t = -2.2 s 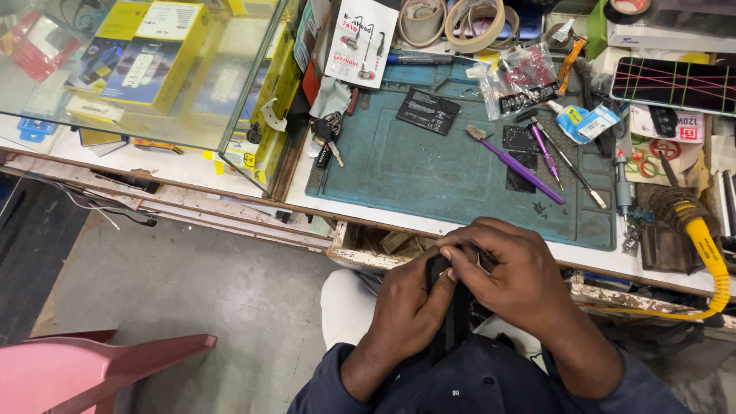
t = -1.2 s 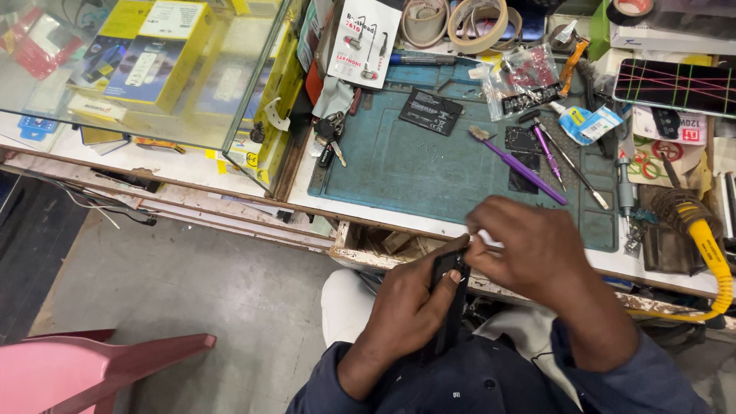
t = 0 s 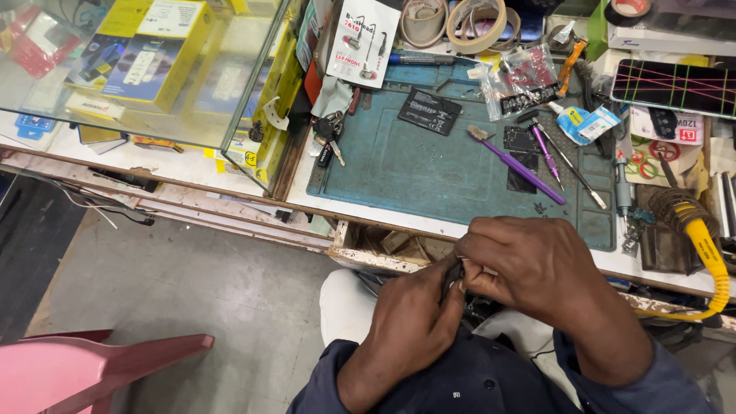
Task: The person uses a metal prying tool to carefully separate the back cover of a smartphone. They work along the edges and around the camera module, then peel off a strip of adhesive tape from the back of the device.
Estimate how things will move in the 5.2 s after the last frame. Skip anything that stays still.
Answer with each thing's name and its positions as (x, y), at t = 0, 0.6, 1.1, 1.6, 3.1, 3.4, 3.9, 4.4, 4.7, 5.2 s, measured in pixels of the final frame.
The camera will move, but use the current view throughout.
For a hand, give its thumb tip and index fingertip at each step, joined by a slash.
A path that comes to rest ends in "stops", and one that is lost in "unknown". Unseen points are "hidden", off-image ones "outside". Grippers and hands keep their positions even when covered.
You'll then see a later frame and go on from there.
dark grey smartphone: (452, 297) (450, 307) (458, 299) (460, 299) (444, 281) (435, 253) (428, 235) (436, 238) (455, 248) (471, 247)
metal tweezers: hidden hidden hidden hidden (542, 232) (538, 249) (586, 279) (554, 270) (564, 261) (563, 249)
left hand: (461, 287)/(460, 256) (455, 271)/(468, 244) (463, 275)/(468, 242) (465, 284)/(473, 252) (426, 242)/(436, 220) (420, 236)/(416, 209) (412, 234)/(403, 219) (424, 242)/(410, 212) (425, 246)/(412, 202) (466, 289)/(450, 211)
right hand: (465, 277)/(470, 252) (500, 242)/(506, 237) (478, 252)/(481, 240) (490, 259)/(488, 243) (529, 229)/(530, 219) (547, 228)/(535, 199) (533, 236)/(518, 226) (500, 238)/(498, 229) (514, 228)/(507, 221) (518, 218)/(509, 212)

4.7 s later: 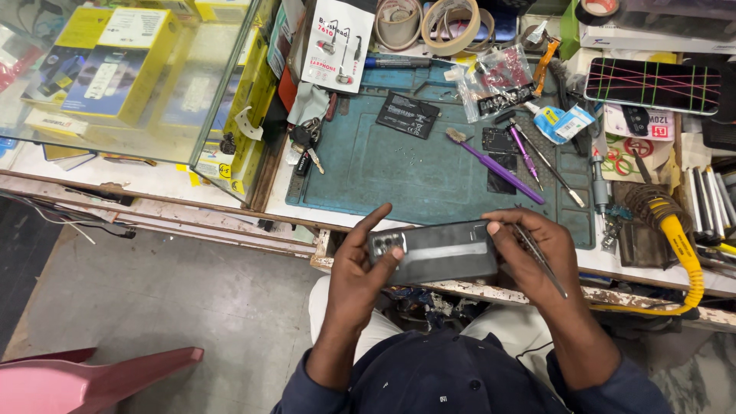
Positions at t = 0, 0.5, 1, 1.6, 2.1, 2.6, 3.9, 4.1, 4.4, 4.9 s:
dark grey smartphone: (434, 252) (449, 250) (452, 235) (438, 211) (447, 216) stops
metal tweezers: (539, 260) (538, 247) (597, 291) hidden hidden hidden hidden hidden hidden hidden
left hand: (403, 251)/(388, 207) (445, 293)/(426, 215) (450, 267)/(441, 195) (445, 243)/(430, 175) (452, 246)/(440, 180) stops
right hand: (491, 228)/(484, 221) (494, 219)/(486, 213) (566, 238)/(553, 218) outside outside outside outside outside outside unknown

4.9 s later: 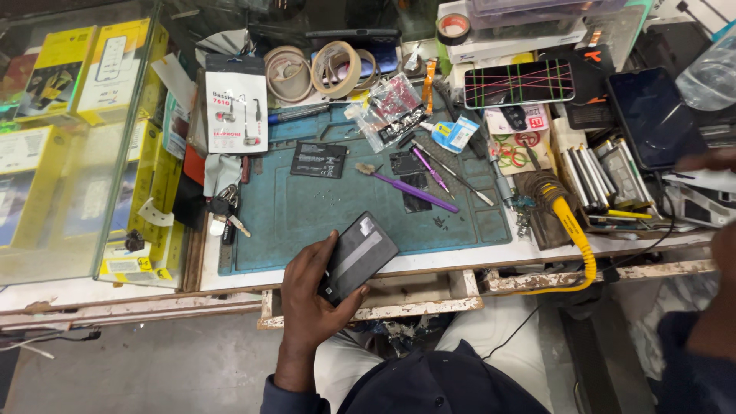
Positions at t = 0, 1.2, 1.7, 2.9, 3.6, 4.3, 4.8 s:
dark grey smartphone: (353, 259) (347, 269) (352, 268) (376, 262) (362, 288) (383, 306) (388, 309)
metal tweezers: hidden (439, 257) (441, 249) (479, 245) (472, 266) (461, 275) (450, 278)
left hand: (365, 288)/(335, 230) (351, 296)/(338, 239) (356, 297)/(347, 246) (360, 300)/(283, 233) (334, 303)/(320, 236) (342, 307)/(351, 241) (347, 304)/(360, 242)

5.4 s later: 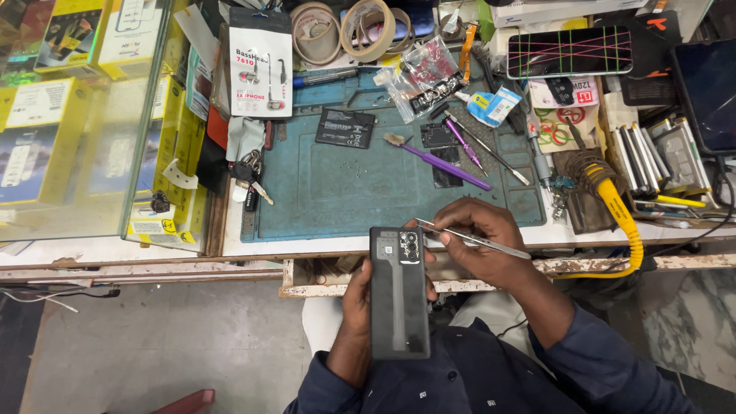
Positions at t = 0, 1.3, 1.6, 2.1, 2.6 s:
metal tweezers: (474, 239) (476, 245) (475, 241) (451, 226) (444, 222)
left hand: (365, 257)/(410, 226) (363, 252)/(418, 240) (361, 248)/(416, 228) (376, 249)/(418, 248) (393, 258)/(417, 258)
right hand: (443, 236)/(443, 228) (446, 246)/(443, 239) (446, 243)/(444, 236) (422, 231)/(419, 218) (414, 231)/(410, 219)

